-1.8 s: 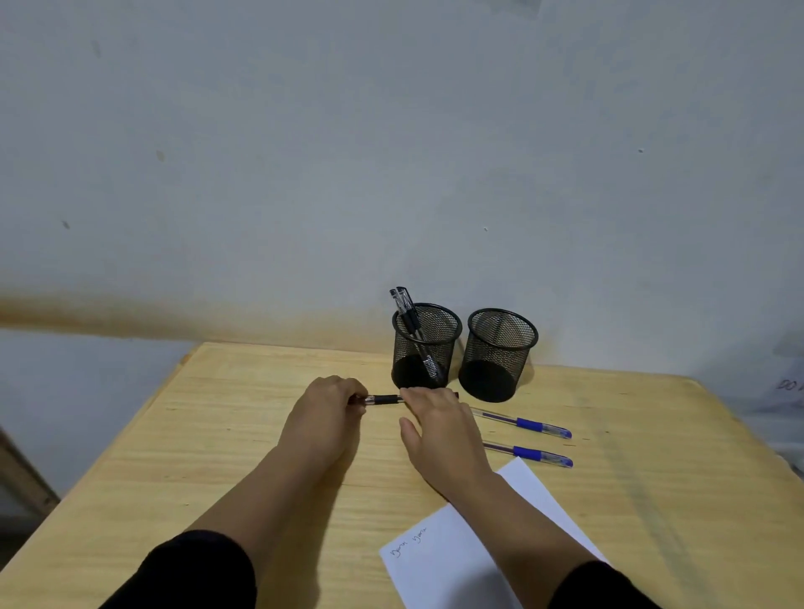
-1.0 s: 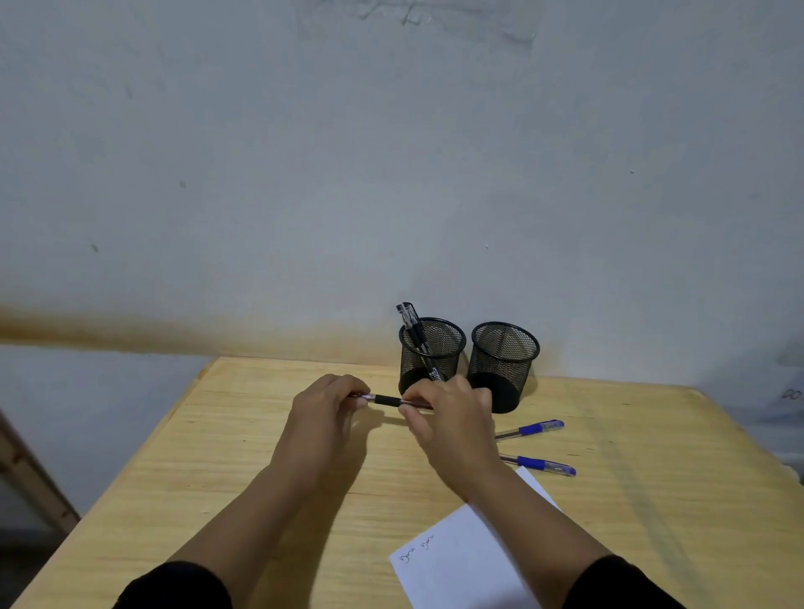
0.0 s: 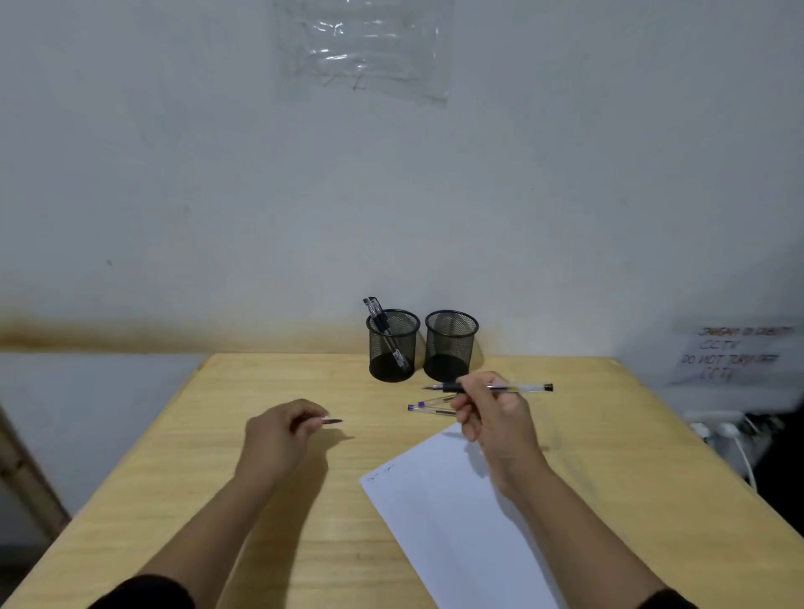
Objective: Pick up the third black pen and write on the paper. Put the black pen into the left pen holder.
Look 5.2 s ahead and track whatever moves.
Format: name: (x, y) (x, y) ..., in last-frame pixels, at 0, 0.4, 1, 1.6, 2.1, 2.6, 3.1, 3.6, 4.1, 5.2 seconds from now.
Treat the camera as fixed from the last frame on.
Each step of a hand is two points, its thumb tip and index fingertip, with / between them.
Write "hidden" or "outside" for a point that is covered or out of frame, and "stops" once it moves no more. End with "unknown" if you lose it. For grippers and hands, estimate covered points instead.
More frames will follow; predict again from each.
black pen: (490, 388) (481, 434) (448, 431) (445, 432) (445, 431) (445, 429) (461, 423) (449, 414) (442, 401) (409, 389)
black pen cap: (327, 422) (354, 441) (354, 442) (354, 442) (354, 442) (354, 442) (354, 442) (370, 430) (385, 415) (382, 335)
left hand: (317, 417)/(324, 414) (348, 446)/(353, 429) (384, 472)/(384, 457) (383, 470)/(383, 459) (383, 471)/(383, 459) (383, 470)/(383, 459) (375, 466)/(377, 453) (365, 432)/(373, 430) (386, 413)/(397, 409) (378, 344)/(379, 301)
right hand: (464, 378)/(461, 385) (440, 427)/(435, 432) (412, 444)/(408, 451) (409, 448)/(408, 453) (409, 445)/(407, 449) (411, 443)/(411, 447) (423, 437)/(417, 439) (423, 412)/(424, 418) (410, 406)/(410, 408) (405, 387)/(402, 384)

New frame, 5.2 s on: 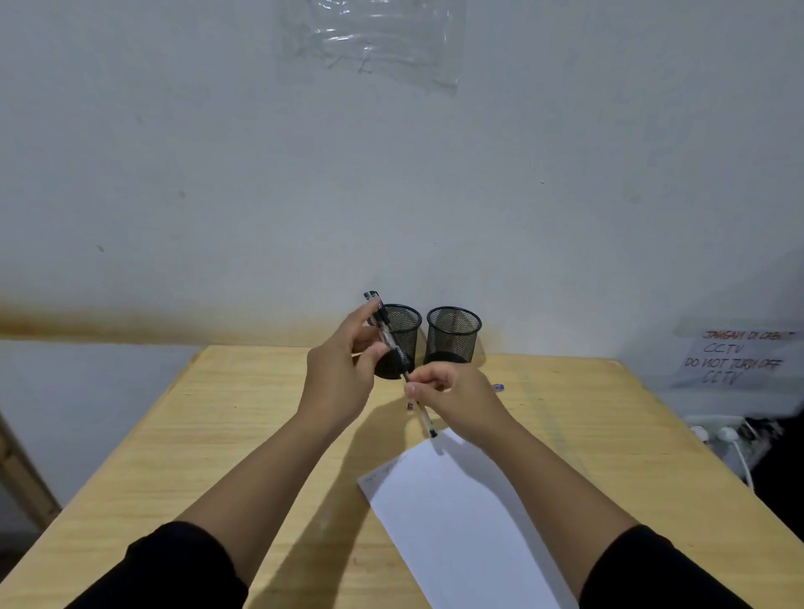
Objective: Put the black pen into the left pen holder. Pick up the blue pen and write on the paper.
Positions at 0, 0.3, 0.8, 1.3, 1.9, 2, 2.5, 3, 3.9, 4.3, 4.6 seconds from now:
black pen: (411, 388) (415, 301) (396, 306) (390, 326) stops
black pen cap: (384, 331) (402, 258) (387, 273) (378, 298) stops
blue pen: (464, 413) (464, 413) (464, 413) (464, 413) (464, 413) (464, 413) (463, 408) (468, 374) (431, 407) (471, 418) (500, 429)
blue pen cap: (494, 418) (494, 418) (494, 418) (494, 418) (494, 418) (494, 418) (495, 410) (487, 354) (376, 407) (366, 400) (347, 435)
left hand: (380, 342)/(382, 297) (383, 319)/(365, 302) (395, 322)/(383, 309) (390, 325)/(372, 306) (455, 404)/(458, 390) (449, 415)/(457, 401) (457, 406)/(458, 397) (452, 392)/(456, 386) (379, 400)/(385, 403) (357, 395)/(372, 401) (349, 435)/(356, 432)
right hand: (406, 386)/(404, 383) (411, 301)/(412, 300) (395, 308)/(397, 306) (423, 313)/(421, 301) (496, 408)/(490, 393) (501, 414)/(495, 404) (501, 403)/(493, 398) (466, 379)/(461, 375) (418, 402)/(409, 403) (432, 404)/(434, 422) (464, 413)/(459, 427)

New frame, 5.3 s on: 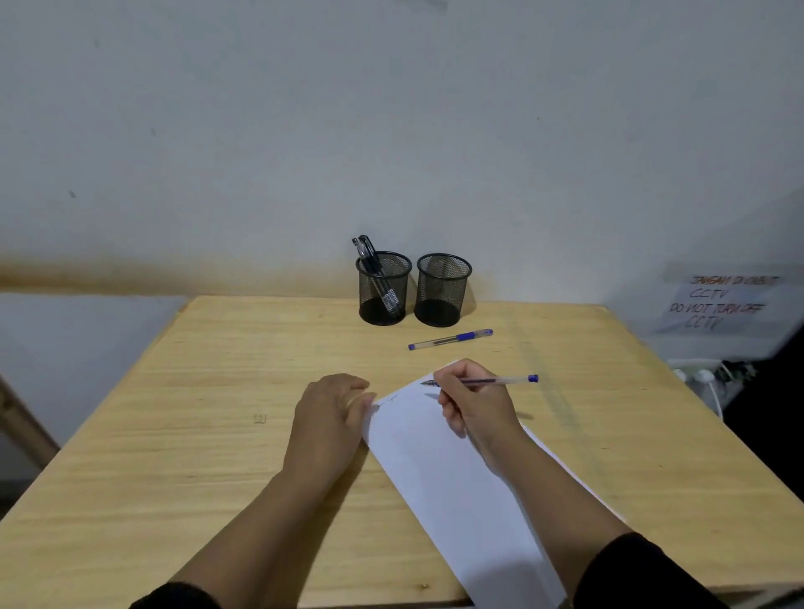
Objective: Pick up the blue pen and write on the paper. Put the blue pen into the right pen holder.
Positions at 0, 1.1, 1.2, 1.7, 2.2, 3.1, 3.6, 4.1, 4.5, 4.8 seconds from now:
blue pen: (481, 380) (440, 375) (439, 375) (442, 372) (444, 370) (465, 365) (448, 347) (455, 345) (408, 352) (439, 352)
blue pen cap: hidden (336, 391) (336, 391) (336, 391) (336, 391) (340, 388) (385, 357) (393, 353) (360, 342) (408, 307)
left hand: (365, 388)/(367, 381) (370, 420)/(368, 414) (369, 420)/(368, 413) (369, 420)/(368, 414) (368, 420)/(367, 414) (335, 389)/(340, 385) (375, 360)/(385, 350) (387, 351)/(400, 346) (352, 340)/(368, 333) (395, 303)/(417, 289)
right hand: (438, 375)/(433, 382) (409, 385)/(407, 394) (407, 386)/(406, 395) (409, 384)/(409, 393) (413, 383)/(413, 393) (436, 362)/(428, 370) (421, 350)/(425, 348) (420, 343)/(430, 349) (435, 351)/(427, 345) (437, 339)/(427, 337)

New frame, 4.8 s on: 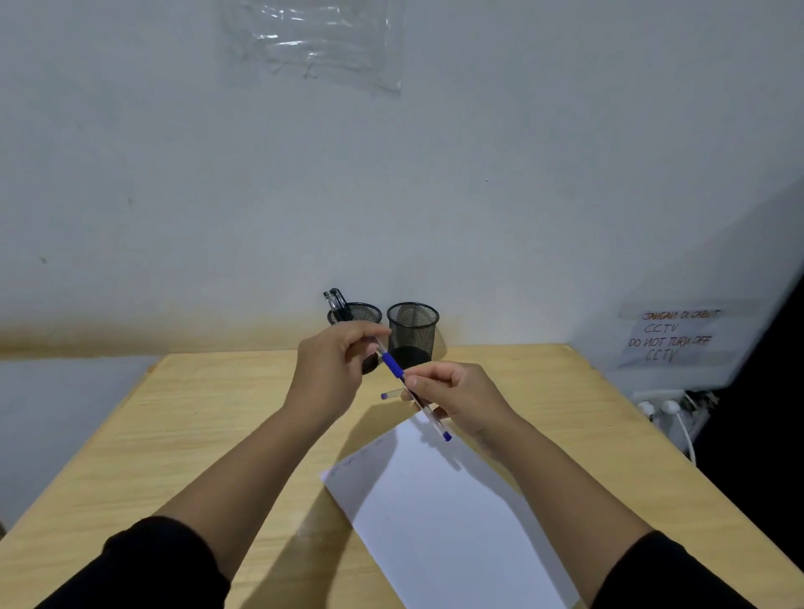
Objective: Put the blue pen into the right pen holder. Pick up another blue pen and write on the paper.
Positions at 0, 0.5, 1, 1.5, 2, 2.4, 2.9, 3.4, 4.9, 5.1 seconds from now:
blue pen: (412, 390) (455, 278) (431, 307) (417, 327) stops
blue pen cap: (379, 348) (474, 241) (444, 278) (427, 300) stops
blue pen: (402, 392) (402, 392) (402, 392) (402, 392) (429, 388) (445, 355) (426, 408) (437, 379) (451, 425) (434, 396)
blue pen cap: (453, 377) (453, 377) (453, 377) (453, 377) (457, 382) (468, 337) (398, 355) (384, 383) (317, 432) (317, 432)
left hand: (366, 344)/(388, 329) (422, 314)/(396, 300) (418, 323)/(391, 310) (410, 343)/(393, 325) (401, 385)/(406, 386) (416, 375)/(422, 371) (404, 351)/(406, 336) (374, 373)/(382, 373) (356, 452)/(354, 436) (361, 468)/(357, 449)
right hand: (409, 379)/(399, 377) (455, 275)/(452, 277) (427, 301)/(431, 305) (455, 344)/(451, 335) (453, 381)/(451, 375) (457, 345)/(451, 342) (414, 381)/(396, 392) (424, 367)/(411, 371) (417, 423)/(412, 420) (405, 412)/(401, 417)

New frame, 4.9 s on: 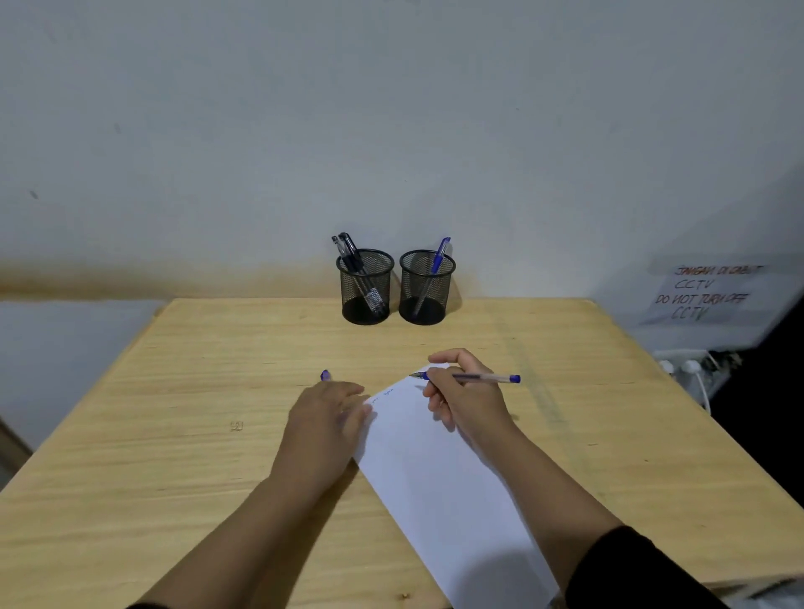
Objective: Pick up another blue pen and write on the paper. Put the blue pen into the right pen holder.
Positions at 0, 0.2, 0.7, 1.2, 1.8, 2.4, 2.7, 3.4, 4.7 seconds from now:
blue pen: (466, 377) (448, 346) (432, 351) (436, 349) (433, 350) (434, 347) (458, 342) (425, 344) (398, 344)
blue pen cap: (327, 377) (327, 377) (327, 377) (327, 377) (327, 377) (327, 377) (323, 377) (349, 345) (369, 292)
left hand: (366, 401)/(364, 385) (371, 417)/(368, 398) (371, 414)/(368, 396) (371, 413)/(366, 395) (369, 413)/(366, 397) (370, 413)/(367, 395) (329, 372)/(326, 363) (340, 340)/(341, 340) (368, 283)/(368, 273)
right hand: (430, 374)/(425, 371) (418, 363)/(413, 368) (408, 370)/(408, 378) (412, 368)/(411, 375) (411, 366)/(410, 372) (413, 365)/(413, 369) (427, 354)/(426, 360) (398, 342)/(396, 345) (407, 338)/(401, 334)

